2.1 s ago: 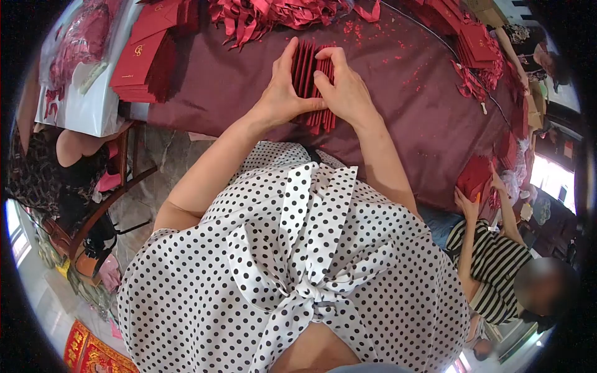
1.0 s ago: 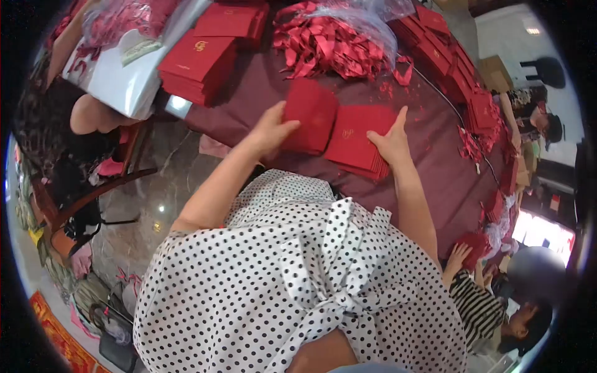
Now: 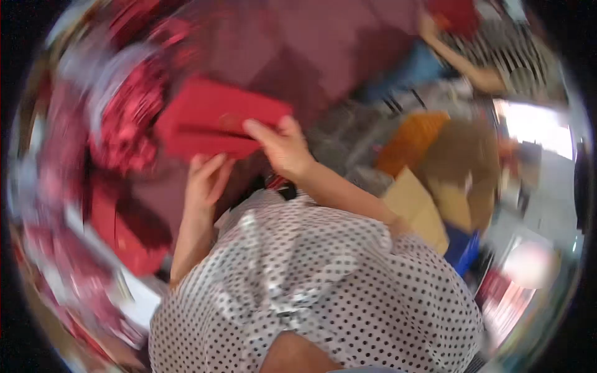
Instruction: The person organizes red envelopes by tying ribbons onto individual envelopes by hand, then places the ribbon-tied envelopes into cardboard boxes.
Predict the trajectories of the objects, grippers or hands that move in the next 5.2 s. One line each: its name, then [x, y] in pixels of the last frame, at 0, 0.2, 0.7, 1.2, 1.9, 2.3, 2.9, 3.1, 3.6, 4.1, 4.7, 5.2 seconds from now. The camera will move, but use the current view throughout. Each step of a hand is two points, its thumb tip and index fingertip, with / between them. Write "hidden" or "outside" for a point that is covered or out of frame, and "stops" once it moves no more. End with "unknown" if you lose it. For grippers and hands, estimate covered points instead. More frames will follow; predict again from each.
stack of red envelopes: [222, 119] [314, 124] [430, 180] [419, 286] [387, 274] [387, 269] hidden hidden hidden hidden hidden hidden
left hand: [220, 157]/[214, 138] [257, 126]/[259, 97] [411, 141]/[400, 137] [386, 140]/[382, 142] [356, 142]/[351, 141] [342, 132]/[337, 128] [213, 192]/[211, 187] [145, 212]/[122, 207] [156, 207]/[134, 196] [157, 208]/[135, 196] [116, 244]/[106, 243] outside
right hand: [247, 128]/[244, 108] [350, 134]/[346, 121] [427, 202]/[421, 191] [398, 300]/[412, 297] [382, 279]/[376, 279] [377, 274]/[370, 281] [334, 120]/[333, 118] [277, 157]/[274, 148] [268, 169]/[266, 163] [339, 2]/outside [256, 106]/[254, 98] [167, 353]/[107, 339]

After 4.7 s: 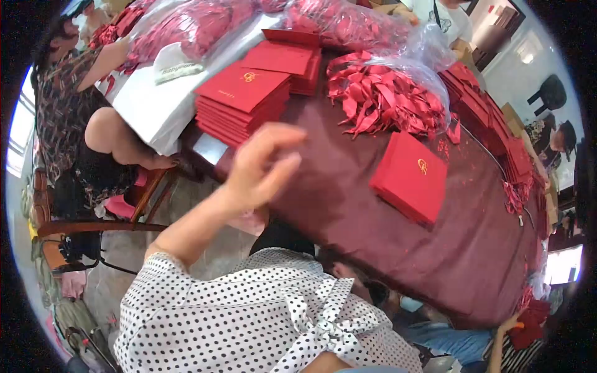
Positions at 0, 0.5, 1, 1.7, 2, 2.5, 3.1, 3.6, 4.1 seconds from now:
stack of red envelopes: [411, 177] [411, 177] [411, 177] [411, 177] [411, 177] [405, 181] [397, 196] [397, 194] [388, 193]

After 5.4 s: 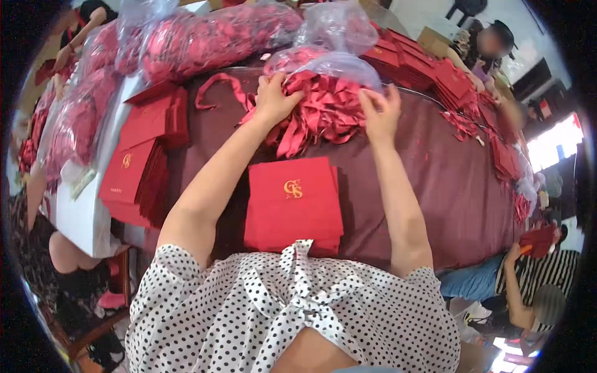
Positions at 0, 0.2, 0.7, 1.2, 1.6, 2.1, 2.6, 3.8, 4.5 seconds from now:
red paper envelope bag with gold logo: [293, 198] [293, 198] [295, 202] [291, 213] [286, 220] [284, 223] [288, 225] [299, 225] [306, 223]
red satin ribbon: hidden [368, 92] [418, 215] [377, 219] [369, 218] [365, 221] [363, 222] [307, 193] [337, 218]
clear plastic bag of red ribbons: [322, 98] [320, 103] [309, 108] stops
left hand: [300, 94]/[285, 75] [289, 96]/[270, 80] [301, 168]/[292, 158] [296, 173]/[297, 175] [292, 179]/[293, 181] [293, 181]/[292, 181] [291, 172]/[285, 171] [279, 192]/[273, 184] [288, 192]/[269, 190]
right hand: [361, 95]/[366, 90] [417, 90]/[419, 87] [352, 164]/[348, 153] [319, 182]/[317, 174] [310, 182]/[310, 175] [304, 191]/[304, 186] [296, 186]/[299, 184] [307, 200]/[310, 185] [358, 267]/[360, 258]

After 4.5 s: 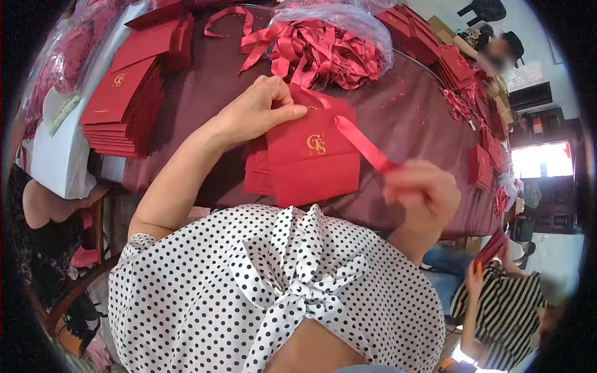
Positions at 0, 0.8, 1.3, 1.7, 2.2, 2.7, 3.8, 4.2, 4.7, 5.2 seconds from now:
red paper envelope bag with gold logo: [313, 154] [308, 156] [302, 162] [313, 157] [317, 159] [320, 163] [319, 156] [313, 159] [311, 153] [309, 156]
red satin ribbon: [359, 142] [331, 165] [325, 105] [314, 98] [327, 103] [312, 143] [339, 93] [320, 97] [314, 88] [308, 85]
red satin ribbon: hidden hidden hidden hidden hidden hidden hidden [352, 70] [439, 71] [405, 165]
left hand: [301, 116]/[280, 112] [309, 116]/[294, 125] [313, 112]/[296, 118] [305, 124]/[300, 128] [296, 146]/[298, 138] [297, 128]/[291, 128] [328, 123]/[324, 107] [315, 127]/[307, 115] [313, 121]/[305, 114] [313, 121]/[312, 112]
right hand: [384, 193]/[389, 181] [317, 138]/[317, 132] [311, 138]/[313, 137] [322, 140]/[323, 129] [324, 155]/[326, 146] [321, 180]/[330, 164] [370, 95]/[370, 92] [352, 76]/[353, 69] [475, 83]/[469, 75] [340, 120]/[339, 113]

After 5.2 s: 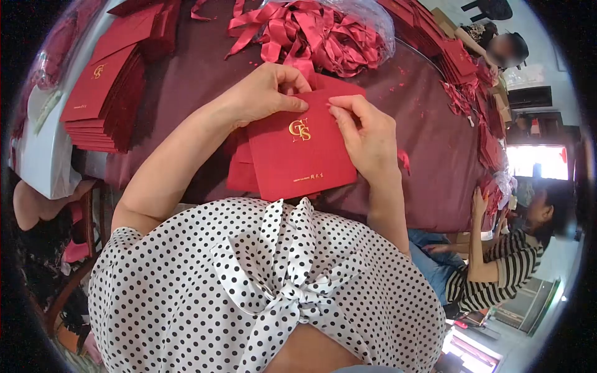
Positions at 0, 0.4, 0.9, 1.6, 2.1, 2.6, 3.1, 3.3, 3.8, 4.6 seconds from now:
red paper envelope bag with gold logo: [300, 146] [300, 150] [302, 150] [305, 147] [294, 138] [299, 146] [302, 157] [307, 149] [298, 147] [312, 167]
red satin ribbon: [403, 160] [398, 155] [397, 156] [408, 166] [396, 165] [393, 157] [406, 156] [411, 154] [403, 155] [318, 92]
left hand: [306, 109]/[305, 99] [311, 103]/[305, 103] [310, 102]/[306, 102] [309, 99]/[307, 94] [304, 87]/[303, 81] [306, 95]/[304, 90] [308, 108]/[306, 103] [309, 105]/[305, 105] [295, 91]/[292, 88] [303, 109]/[304, 110]
right hand: [335, 109]/[335, 101] [325, 110]/[326, 104] [325, 109]/[327, 104] [322, 107]/[325, 100] [317, 92]/[323, 88] [323, 97]/[328, 93] [322, 115]/[330, 112] [326, 104]/[333, 101] [308, 99]/[313, 92] [318, 130]/[327, 116]

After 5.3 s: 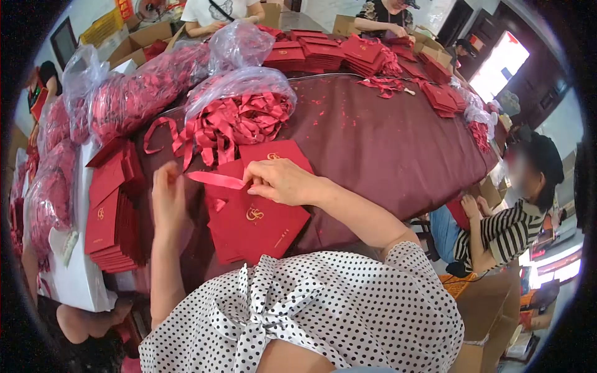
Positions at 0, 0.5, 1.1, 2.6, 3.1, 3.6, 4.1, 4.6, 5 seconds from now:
red paper envelope bag with gold logo: [259, 220] [257, 217] [253, 223] [244, 230] [243, 233] [260, 236] [250, 251] [248, 249] [253, 228]
red satin ribbon: [215, 203] hidden hidden hidden hidden hidden hidden [232, 244] [227, 233]
red satin ribbon: [216, 180] [271, 195] [224, 186] [225, 190] [226, 186] [239, 184] [242, 203] [248, 214] [219, 205]
left hand: [179, 176]/[176, 169] [232, 211]/[216, 212] [234, 204]/[222, 212] [223, 206]/[222, 213] [226, 210]/[219, 212] [230, 215]/[229, 218] [242, 248]/[238, 245] [228, 220]/[224, 217] [194, 212]/[193, 209]
right hand: [254, 191]/[252, 180] [302, 220]/[293, 202] [243, 196]/[241, 197] [242, 211]/[241, 208] [242, 216]/[243, 216] [238, 222]/[237, 206] [249, 250]/[250, 239] [262, 265]/[259, 252] [254, 268]/[254, 231]

